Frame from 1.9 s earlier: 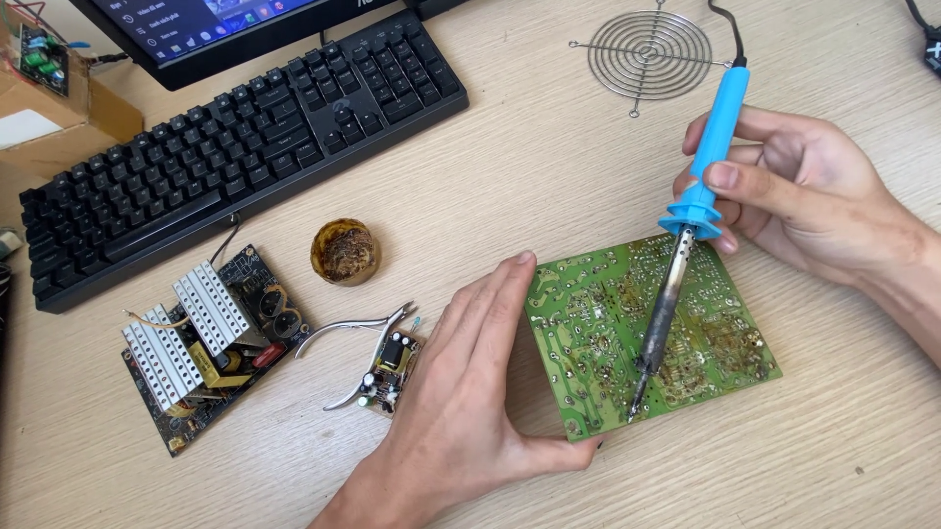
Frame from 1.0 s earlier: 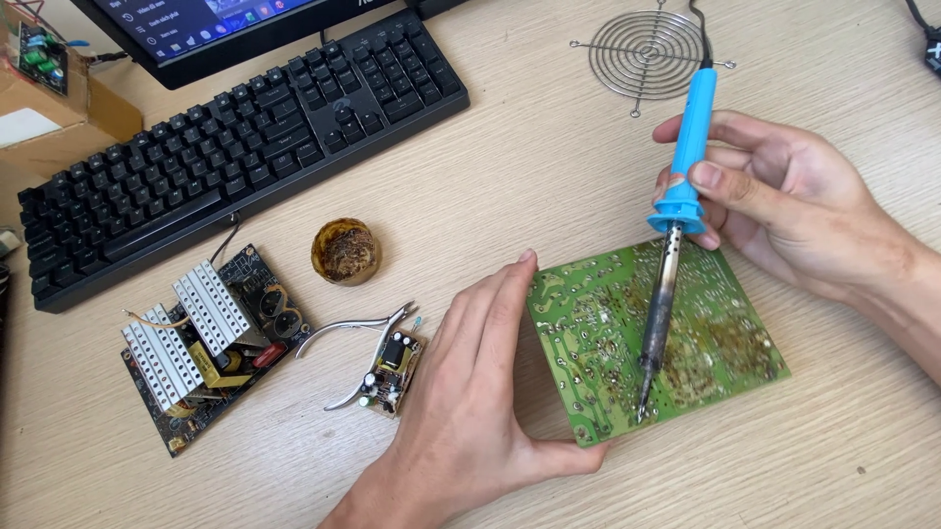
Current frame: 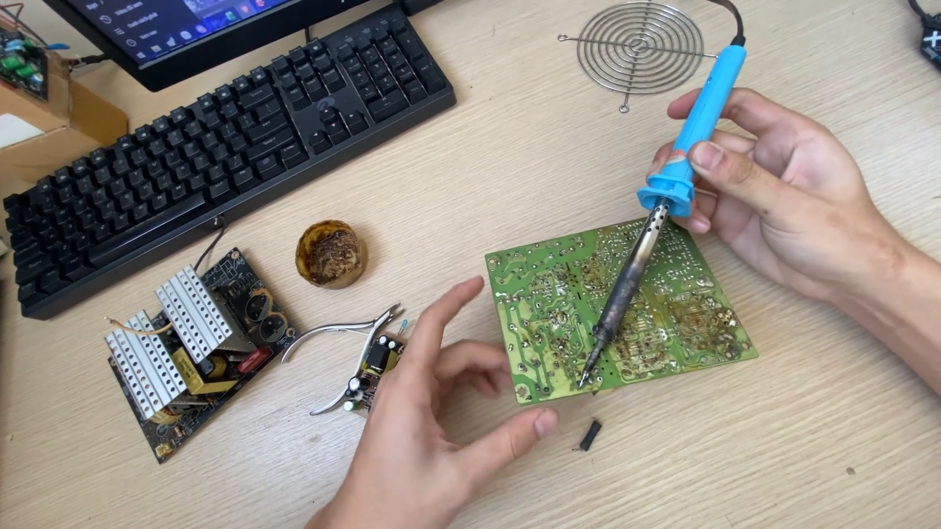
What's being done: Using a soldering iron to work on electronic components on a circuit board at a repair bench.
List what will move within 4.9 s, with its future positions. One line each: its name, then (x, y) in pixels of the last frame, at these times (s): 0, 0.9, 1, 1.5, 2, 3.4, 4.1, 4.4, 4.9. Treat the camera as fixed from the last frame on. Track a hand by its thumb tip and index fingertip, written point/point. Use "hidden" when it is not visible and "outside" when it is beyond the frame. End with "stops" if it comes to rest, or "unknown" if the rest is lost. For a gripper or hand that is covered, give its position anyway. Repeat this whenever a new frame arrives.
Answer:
blue-handled soldering iron: (666, 200) (665, 203) (665, 203) (666, 202) (669, 196) (660, 194) (676, 180) (701, 178) (709, 178)
green circuit board: (617, 310) (619, 313) (620, 313) (620, 313) (620, 309) (710, 414) (710, 426) stops
left hand: (549, 424)/(483, 283) (550, 408)/(498, 293) (551, 408)/(498, 293) (548, 403)/(498, 290) (544, 400)/(496, 294) (586, 352)/(584, 373) (590, 362)/(596, 387) (590, 365)/(594, 385) (588, 365)/(594, 380)
right hand: (698, 154)/(675, 117) (696, 155)/(672, 120) (696, 156)/(671, 120) (698, 154)/(675, 116) (704, 153)/(683, 106) (659, 143)/(665, 173) (669, 121)/(674, 152) (704, 114)/(695, 144) (724, 107)/(708, 138)

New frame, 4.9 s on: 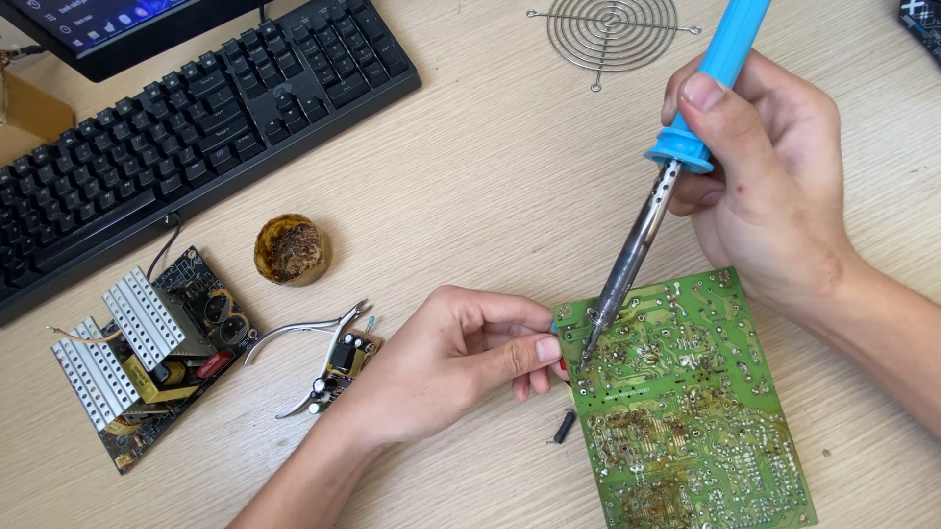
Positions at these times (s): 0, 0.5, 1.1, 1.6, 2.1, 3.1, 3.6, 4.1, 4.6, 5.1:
blue-handled soldering iron: (678, 154) (674, 158) (674, 154) (672, 157) (668, 159) (671, 149) (662, 148) (655, 152) (672, 147) (678, 146)
right hand: (690, 78)/(676, 112) (692, 83)/(674, 116) (688, 81)/(672, 120) (683, 86)/(667, 125) (678, 87)/(662, 122) (704, 98)/(666, 66) (692, 110)/(660, 66) (687, 118)/(652, 68) (711, 109)/(672, 41) (720, 109)/(689, 47)

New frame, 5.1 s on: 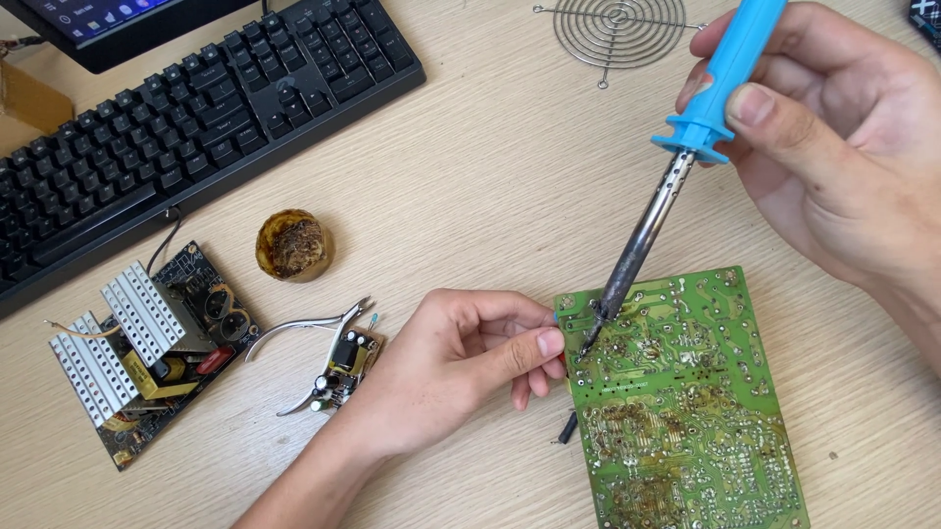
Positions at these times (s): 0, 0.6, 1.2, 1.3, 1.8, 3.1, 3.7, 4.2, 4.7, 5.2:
blue-handled soldering iron: (692, 143) (721, 147) (693, 139) (695, 137) (714, 137) (719, 143) (712, 141) (705, 147) (705, 141) (713, 141)
green circuit board: (679, 407) (679, 406) (675, 383) stops
right hand: (739, 104)/(705, 41) (784, 104)/(757, 29) (735, 95)/(714, 47) (738, 92)/(716, 44) (767, 93)/(751, 27) (770, 103)/(758, 37) (761, 99)/(743, 37) (753, 101)/(731, 41) (747, 95)/(727, 40) (759, 96)/(749, 33)

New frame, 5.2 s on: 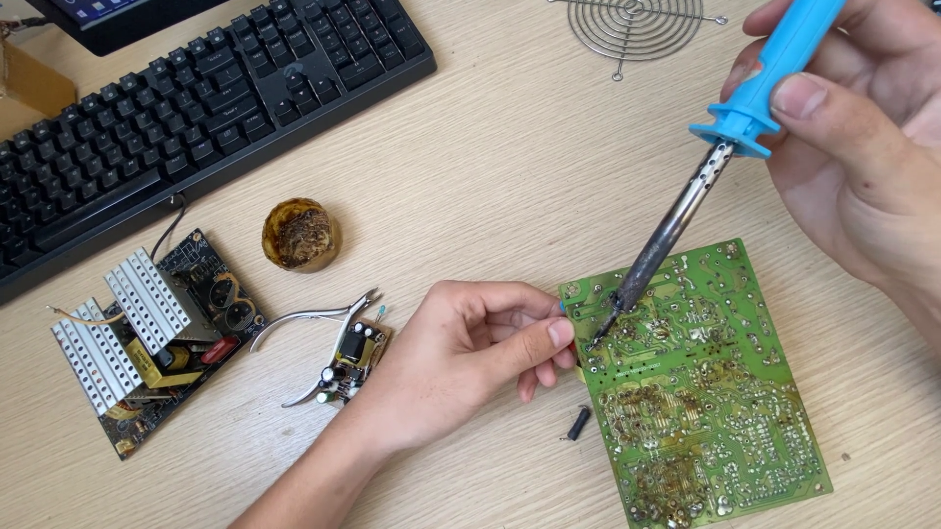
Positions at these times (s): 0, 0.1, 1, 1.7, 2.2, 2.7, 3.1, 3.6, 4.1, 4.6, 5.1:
blue-handled soldering iron: (732, 137) (735, 136) (732, 137) (713, 145) (738, 136) (719, 146) (716, 149) (650, 131) (655, 134) (656, 136) (667, 138)
green circuit board: (694, 385) (694, 386) (692, 388) (688, 407) stops
right hand: (783, 91)/(773, 26) (788, 91)/(777, 24) (781, 94)/(773, 32) (756, 104)/(751, 42) (785, 85)/(761, 42) (764, 98)/(742, 57) (761, 101)/(748, 52) (676, 85)/(630, 31) (682, 87)/(640, 39) (680, 91)/(656, 42) (703, 94)/(657, 45)

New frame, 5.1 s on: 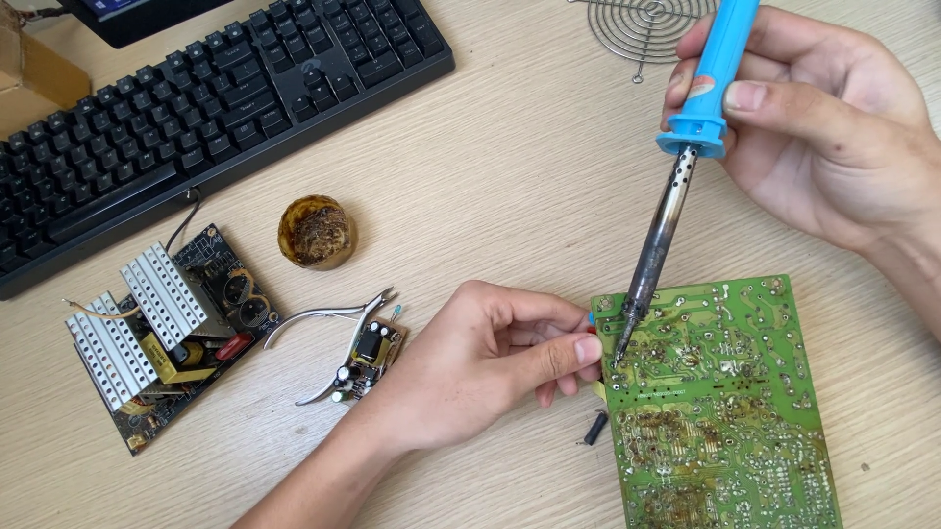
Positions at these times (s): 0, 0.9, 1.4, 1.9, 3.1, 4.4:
blue-handled soldering iron: (692, 141) (716, 144) (724, 144) (713, 144) (703, 150) (711, 150)
right hand: (732, 98)/(684, 47) (738, 94)/(738, 54) (742, 88)/(742, 59) (757, 106)/(717, 50) (705, 104)/(704, 47) (729, 112)/(726, 48)

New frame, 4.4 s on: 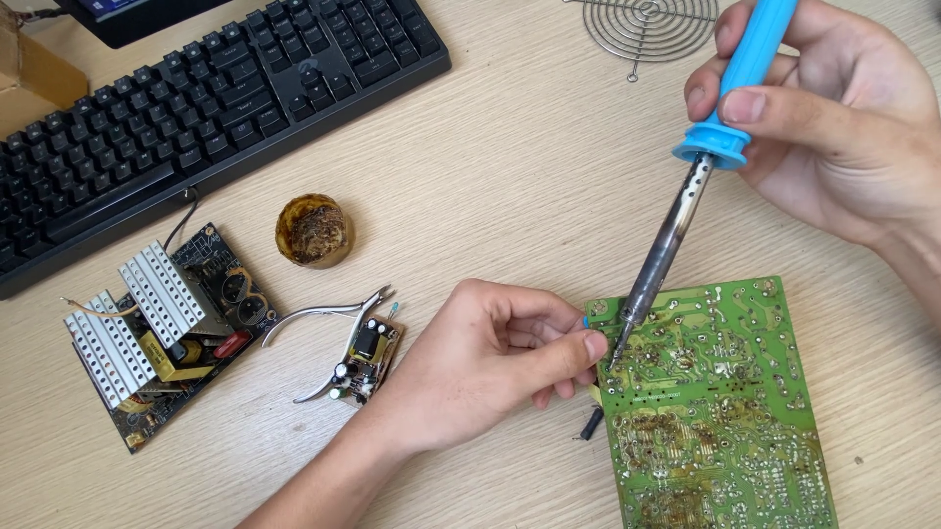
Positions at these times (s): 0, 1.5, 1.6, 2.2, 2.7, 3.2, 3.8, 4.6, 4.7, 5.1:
blue-handled soldering iron: (710, 150) (720, 146) (717, 148) (705, 152) (702, 154) (775, 102) (718, 152) (790, 91) (793, 89) (763, 132)
green circuit board: (709, 416) (708, 422) (711, 423) (703, 423) (703, 423) (703, 417) (704, 419) (693, 436) stops
left hand: (606, 346)/(597, 368) (599, 355)/(573, 381) (597, 353)/(579, 377) (590, 363)/(580, 373) (587, 364)/(578, 367) (587, 365)/(582, 369) (588, 364)/(586, 368) (561, 342)/(573, 338) (533, 328)/(547, 325) (492, 313)/(511, 312)
right hand: (728, 111)/(725, 47) (733, 101)/(735, 45) (732, 102)/(734, 46) (720, 109)/(720, 52) (715, 113)/(714, 56) (809, 34)/(796, 21) (739, 90)/(738, 50) (802, 8)/(754, 2) (797, 7)/(745, 5) (746, 64)/(711, 65)

